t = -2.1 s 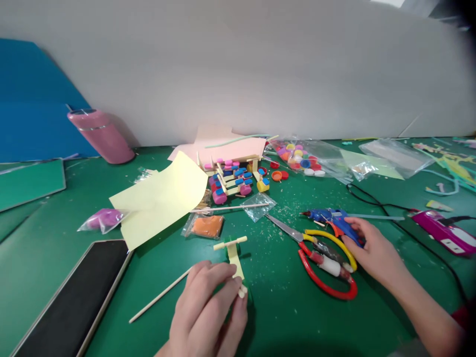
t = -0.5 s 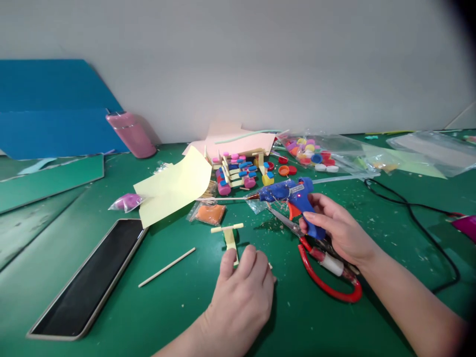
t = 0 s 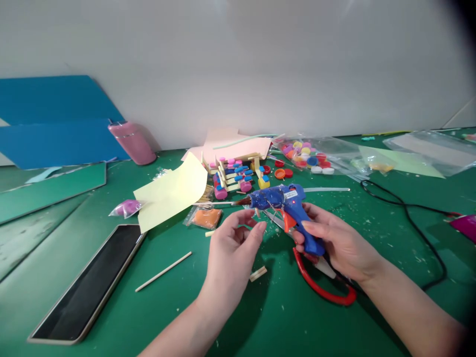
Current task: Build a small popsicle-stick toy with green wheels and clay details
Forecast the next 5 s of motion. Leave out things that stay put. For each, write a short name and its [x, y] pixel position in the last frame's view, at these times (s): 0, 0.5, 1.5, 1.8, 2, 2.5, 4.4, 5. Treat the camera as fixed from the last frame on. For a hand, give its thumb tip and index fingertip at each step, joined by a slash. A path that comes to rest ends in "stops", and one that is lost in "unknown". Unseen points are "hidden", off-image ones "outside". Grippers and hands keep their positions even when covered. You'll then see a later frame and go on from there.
blue hot glue gun: [289, 203] [306, 189] [319, 185] [316, 192] [299, 206] [270, 241] hidden [288, 255]
short wooden dowel: [250, 227] [247, 236] [202, 264] stops
left hand: [266, 221]/[257, 215] [254, 240]/[256, 250] [220, 293]/[228, 288] [219, 284]/[227, 281] [215, 283]/[224, 276] [232, 298]/[236, 279] [224, 295]/[239, 281] [224, 296]/[238, 281]
right hand: [301, 223]/[293, 213] [314, 207]/[312, 199] [317, 211]/[317, 199] [315, 218]/[314, 208] [304, 232]/[299, 223] [284, 258]/[269, 236] unknown

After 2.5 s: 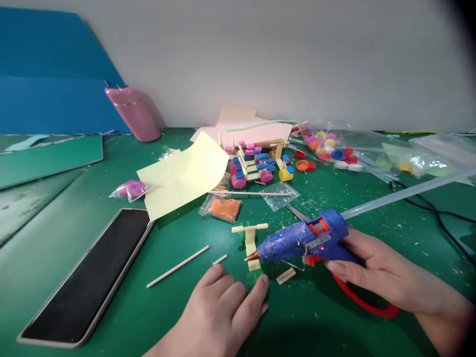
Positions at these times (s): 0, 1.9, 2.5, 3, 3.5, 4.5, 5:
blue hot glue gun: [309, 241] hidden [324, 258] [324, 256] [326, 255] [337, 229] [364, 188]
left hand: [262, 302]/[267, 281] [256, 300]/[270, 284] [256, 301]/[269, 284] [258, 301]/[269, 284] [258, 301]/[271, 283] [257, 305]/[271, 284] [305, 300]/[299, 289]

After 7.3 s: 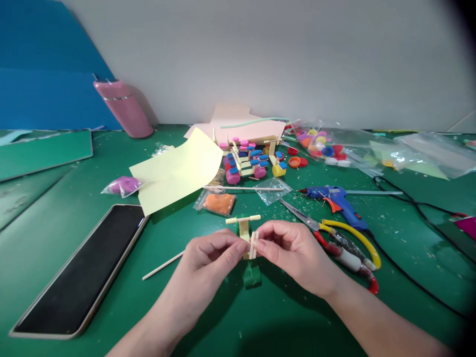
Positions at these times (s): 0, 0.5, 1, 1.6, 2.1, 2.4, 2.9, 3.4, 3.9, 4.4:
left hand: [248, 241]/[249, 263] [235, 255]/[245, 255] [251, 274]/[244, 249] stops
right hand: [253, 244]/[252, 249] [252, 245]/[251, 250] [249, 249]/[246, 253] [250, 248]/[245, 251] [250, 250]/[246, 254] [250, 251]/[245, 255] [252, 256]/[243, 258] [250, 256]/[239, 257] [250, 255]/[242, 257] [250, 255]/[244, 256]

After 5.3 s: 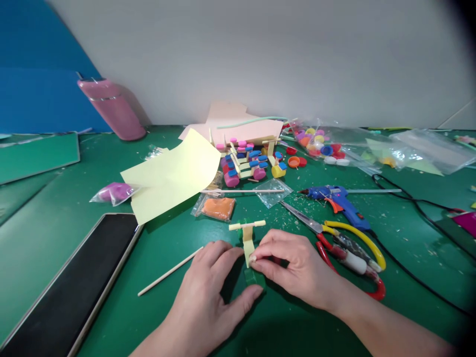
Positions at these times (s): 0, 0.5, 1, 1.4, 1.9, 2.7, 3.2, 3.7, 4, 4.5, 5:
right hand: [255, 264]/[247, 266] [255, 264]/[247, 267] [255, 264]/[248, 269] [256, 263]/[248, 267] [256, 262]/[249, 270] [255, 263]/[247, 268] [268, 246]/[254, 247] [254, 271]/[246, 262] [253, 266]/[248, 265] stops

